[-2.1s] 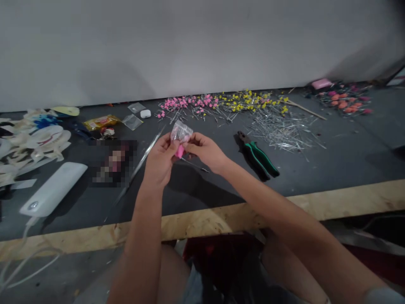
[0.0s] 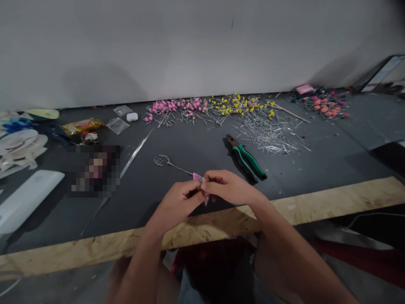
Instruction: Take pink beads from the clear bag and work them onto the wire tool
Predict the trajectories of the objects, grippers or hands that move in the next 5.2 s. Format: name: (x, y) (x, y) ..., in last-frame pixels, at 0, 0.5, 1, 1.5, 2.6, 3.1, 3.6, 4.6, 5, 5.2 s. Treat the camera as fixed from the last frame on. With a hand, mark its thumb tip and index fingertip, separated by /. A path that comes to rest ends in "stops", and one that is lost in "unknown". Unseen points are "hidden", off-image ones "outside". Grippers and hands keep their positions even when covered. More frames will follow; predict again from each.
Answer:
small clear bag with pink contents: (201, 186) (197, 201) (200, 182) (199, 179) (200, 180) (201, 182) (198, 179) (203, 167) stops
left hand: (207, 190)/(207, 201) (197, 197)/(189, 208) (210, 194)/(203, 169) (203, 185)/(202, 168) (198, 171)/(199, 170) (201, 171)/(200, 175) (198, 168)/(197, 173) (196, 165)/(197, 169) (197, 165)/(194, 173) (196, 166)/(194, 172)
right hand: (202, 187)/(206, 193) (196, 198)/(210, 203) (208, 178)/(214, 173) (205, 180)/(197, 182) (212, 190)/(195, 188) (214, 192)/(197, 198) (209, 192)/(190, 189) (212, 181)/(194, 171) (211, 185)/(194, 178) (209, 184)/(196, 178)

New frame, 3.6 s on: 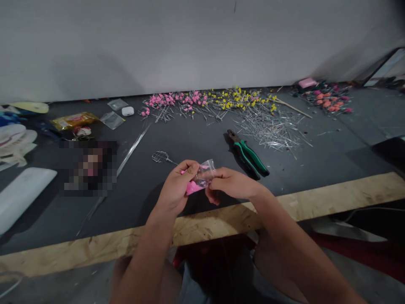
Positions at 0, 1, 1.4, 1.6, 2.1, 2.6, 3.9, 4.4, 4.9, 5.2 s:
small clear bag with pink contents: (200, 177) (205, 164) (204, 166) (204, 165) (203, 167) (198, 167) (161, 161) (139, 177) stops
racket-shaped wire tool: (170, 160) (170, 160) (170, 160) (170, 160) (170, 160) (170, 160) (170, 160) (170, 160) (176, 158) (193, 160)
small pink bead: hidden hidden hidden hidden hidden hidden (216, 161) (210, 169) (210, 164) (210, 165)
left hand: (199, 165)/(198, 169) (196, 162)/(197, 166) (198, 162)/(194, 170) (197, 162)/(194, 168) (197, 163)/(195, 169) (191, 161)/(190, 166) (154, 159)/(152, 158) (125, 164)/(127, 157) (202, 180)/(204, 178) (204, 182)/(212, 177)
right hand: (211, 190)/(191, 187) (213, 178)/(195, 168) (213, 183)/(195, 175) (211, 181)/(197, 175) (212, 184)/(194, 178) (207, 183)/(199, 179) (217, 157)/(216, 155) (210, 162)/(208, 168) (209, 164)/(205, 158) (209, 165)/(205, 161)

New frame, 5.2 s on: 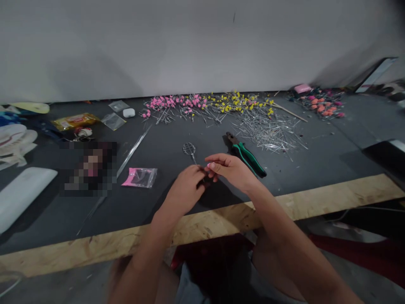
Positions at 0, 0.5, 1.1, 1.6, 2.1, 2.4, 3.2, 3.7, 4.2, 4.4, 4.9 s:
small clear bag with pink contents: (140, 177) (141, 168) (139, 158) (139, 158) (139, 158) (141, 157) (140, 157) (197, 191) (209, 183) stops
left hand: (204, 182)/(211, 178) (164, 178)/(167, 170) (164, 166)/(169, 161) (205, 175)/(208, 164) (185, 163)/(186, 153) (141, 157)/(135, 150) (141, 168)/(141, 167) (192, 188)/(192, 191) (199, 177)/(200, 176) (197, 174)/(195, 176) (200, 174)/(200, 175)
right hand: (209, 166)/(205, 162) (210, 163)/(209, 165) (205, 169)/(205, 163) (203, 172)/(207, 170) (205, 166)/(203, 164) (205, 167)/(203, 166) (206, 165)/(205, 169) (199, 194)/(195, 184) (205, 172)/(208, 174) stops

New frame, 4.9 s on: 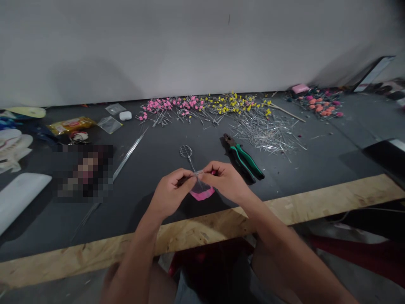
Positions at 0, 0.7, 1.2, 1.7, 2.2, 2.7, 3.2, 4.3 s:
small clear bag with pink contents: (202, 187) (157, 163) (130, 169) stops
small pink bead: hidden (211, 165) (204, 170) (194, 168) (193, 176) (198, 170) (206, 167) (198, 174)
left hand: (195, 178)/(196, 179) (148, 156)/(151, 159) (162, 162)/(166, 148) (194, 170)/(201, 165) (193, 176)/(202, 169) (199, 171)/(205, 166) (208, 172)/(211, 163) (198, 176)/(201, 172)
right hand: (200, 175)/(202, 178) (207, 169)/(202, 163) (203, 170)/(203, 171) (204, 172)/(199, 167) (204, 190)/(197, 178) (203, 180)/(199, 173) (206, 166)/(204, 166) (199, 172)/(199, 176)

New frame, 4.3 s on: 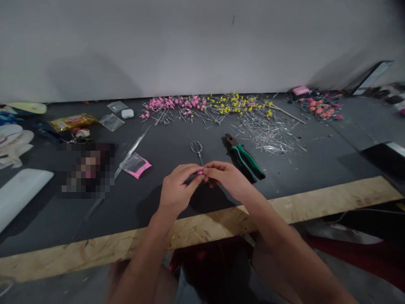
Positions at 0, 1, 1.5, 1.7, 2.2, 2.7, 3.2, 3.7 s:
small clear bag with pink contents: (136, 165) (141, 164) (145, 158) (146, 154) (147, 152) (143, 146) (146, 150) (146, 150)
small pink bead: (201, 172) (211, 165) (209, 175) (208, 175) (212, 170) (216, 172) (192, 173) (202, 177)
left hand: (201, 174)/(203, 170) (131, 166)/(139, 164) (153, 164)/(147, 159) (151, 166)/(152, 160) (170, 159)/(173, 158) (159, 154)/(161, 151) (196, 175)/(200, 167) (202, 180)/(206, 174)
right hand: (202, 170)/(201, 174) (211, 169)/(212, 169) (204, 181)/(213, 173) (205, 179)/(205, 174) (212, 170)/(209, 172) (213, 172)/(213, 171) (209, 173)/(207, 172) (204, 176)/(204, 181)

